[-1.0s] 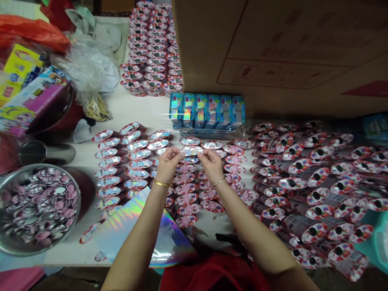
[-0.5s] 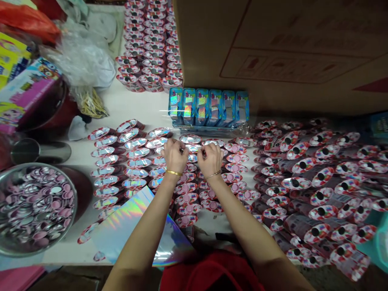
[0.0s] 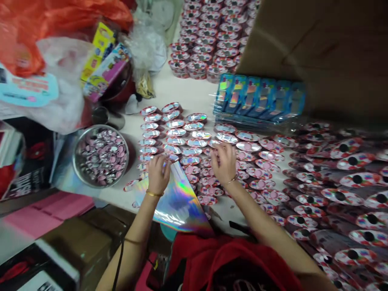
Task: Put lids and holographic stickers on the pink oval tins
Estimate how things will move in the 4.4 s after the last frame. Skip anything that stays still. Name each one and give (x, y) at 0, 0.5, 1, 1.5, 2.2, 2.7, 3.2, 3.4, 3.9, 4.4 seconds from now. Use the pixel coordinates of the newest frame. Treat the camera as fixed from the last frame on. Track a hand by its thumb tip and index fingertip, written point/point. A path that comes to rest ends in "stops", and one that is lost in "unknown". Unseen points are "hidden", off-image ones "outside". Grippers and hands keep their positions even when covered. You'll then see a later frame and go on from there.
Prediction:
holographic sticker sheet: (173, 200) (168, 210) (168, 208) (172, 207) (170, 207) (164, 199) stops
small holographic sticker: hidden hidden (177, 192) (168, 164) (123, 174) (210, 155) (214, 151) stops
left hand: (171, 162)/(171, 156) (169, 174)/(169, 169) (173, 202)/(174, 200) (165, 181)/(167, 167) (151, 191)/(130, 178) (202, 155)/(189, 138) (206, 149)/(200, 135) (203, 151)/(199, 147) (205, 162)/(202, 164) (204, 160)/(203, 162)
right hand: (212, 151)/(210, 144) (172, 168)/(172, 170) (175, 165)/(175, 170) (174, 167)/(174, 171) (178, 176)/(173, 174) (219, 157)/(219, 160) (221, 153)/(225, 144) (223, 153)/(227, 143) (220, 161)/(221, 159) (222, 162)/(219, 149)

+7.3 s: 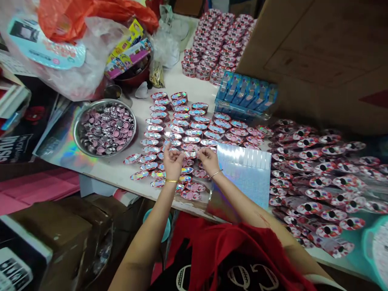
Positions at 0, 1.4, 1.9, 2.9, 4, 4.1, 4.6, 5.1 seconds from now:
small holographic sticker: hidden hidden hidden hidden (245, 133) (245, 138) (237, 159) (192, 177)
left hand: (185, 151)/(172, 141) (179, 151)/(177, 154) (180, 151)/(179, 154) (242, 148)/(242, 145) (240, 151)/(246, 140) (239, 150)/(247, 142) (239, 168)/(244, 153) (192, 176)/(175, 164)
right hand: (197, 148)/(198, 154) (195, 150)/(196, 153) (194, 151)/(195, 155) (249, 148)/(248, 142) (248, 148)/(245, 149) (248, 148)/(245, 149) (248, 149)/(245, 149) (201, 174)/(203, 181)

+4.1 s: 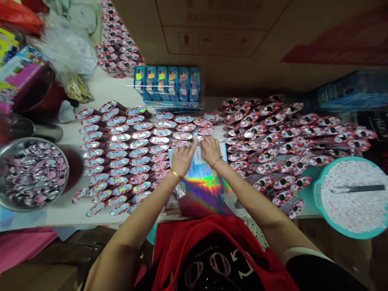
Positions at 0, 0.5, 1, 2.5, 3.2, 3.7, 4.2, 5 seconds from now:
small holographic sticker: (195, 135) (187, 162) (147, 197) (147, 196) (147, 196) (147, 196) hidden hidden
small holographic sticker: hidden hidden hidden (141, 213) (154, 216) (157, 213) hidden hidden
left hand: (190, 151)/(196, 139) (188, 174)/(185, 158) (138, 202)/(119, 194) (136, 213)/(136, 215) (147, 215)/(147, 217) (152, 210)/(145, 210) (174, 160)/(173, 151) (185, 160)/(188, 157)
right hand: (200, 144)/(200, 145) (201, 145)/(200, 144) (148, 196)/(155, 200) (147, 206)/(156, 206) (161, 210)/(166, 212) (166, 208)/(167, 204) (186, 156)/(186, 151) (191, 145)/(191, 149)

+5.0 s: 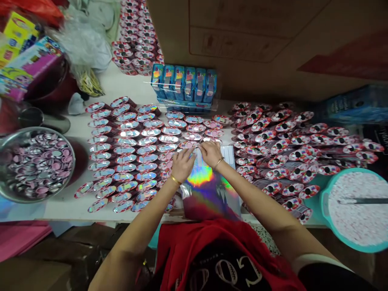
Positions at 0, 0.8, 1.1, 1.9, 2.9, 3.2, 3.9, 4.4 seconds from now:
small holographic sticker: hidden (198, 151) (141, 170) (162, 202) (169, 200) stops
small holographic sticker: hidden hidden hidden hidden hidden (164, 196) (168, 185) (171, 185)
left hand: (194, 160)/(196, 157) (192, 165)/(199, 154) (166, 183)/(144, 168) (156, 204)/(137, 193) (149, 209)/(143, 207) (159, 197)/(156, 199) (161, 186)/(159, 189) (161, 185)/(151, 182)
right hand: (200, 146)/(200, 149) (202, 147)/(201, 150) (196, 155)/(195, 148) (166, 202)/(171, 204) (169, 200)/(170, 186) (168, 193)/(174, 192) (174, 183)/(176, 186) (177, 183)/(174, 172)

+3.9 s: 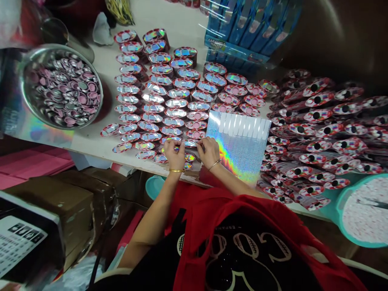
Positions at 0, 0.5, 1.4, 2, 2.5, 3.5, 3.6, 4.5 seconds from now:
small holographic sticker: hidden hidden hidden hidden (214, 115) (194, 134) stops
left hand: (183, 142)/(181, 145) (183, 141)/(174, 136) (214, 118)/(217, 116) (209, 121)/(212, 107) (207, 129)/(216, 119) (189, 132)/(177, 115) (188, 132)/(177, 114) (188, 129)/(183, 121)
right hand: (197, 142)/(198, 146) (200, 143)/(198, 132) (221, 111)/(219, 115) (221, 112)/(219, 115) (221, 114)/(219, 116) (204, 133)/(204, 137) (203, 133)/(203, 137) (206, 130)/(207, 126)

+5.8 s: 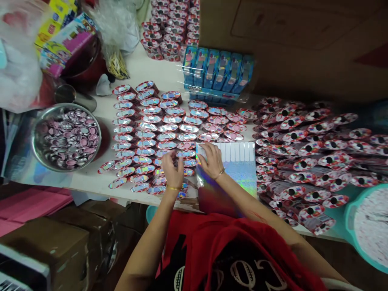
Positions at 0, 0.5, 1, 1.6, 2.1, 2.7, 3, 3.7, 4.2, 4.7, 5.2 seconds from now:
holographic sticker sheet: (227, 178) (229, 180) (240, 259) (162, 231) (196, 194) (201, 181) (199, 179) (198, 182) (204, 180) (194, 178) (194, 178)
small holographic sticker: hidden hidden hidden hidden hidden hidden hidden (232, 143) (191, 125) (187, 143) (186, 145)
left hand: (182, 157)/(176, 150) (202, 168)/(198, 164) (216, 218)/(213, 210) (126, 187)/(108, 176) (194, 163)/(191, 160) (229, 158)/(232, 155) (226, 159)/(228, 158) (219, 156)/(230, 144) (201, 151)/(188, 131) (180, 143)/(169, 127) (179, 144)/(172, 130)
right hand: (200, 153)/(198, 144) (206, 171)/(210, 150) (219, 226)/(211, 201) (181, 191)/(188, 195) (210, 159)/(212, 160) (235, 154)/(233, 162) (231, 152)/(229, 158) (226, 154)/(229, 160) (226, 151)/(225, 144) (194, 142)/(195, 147) (193, 145)/(193, 143)

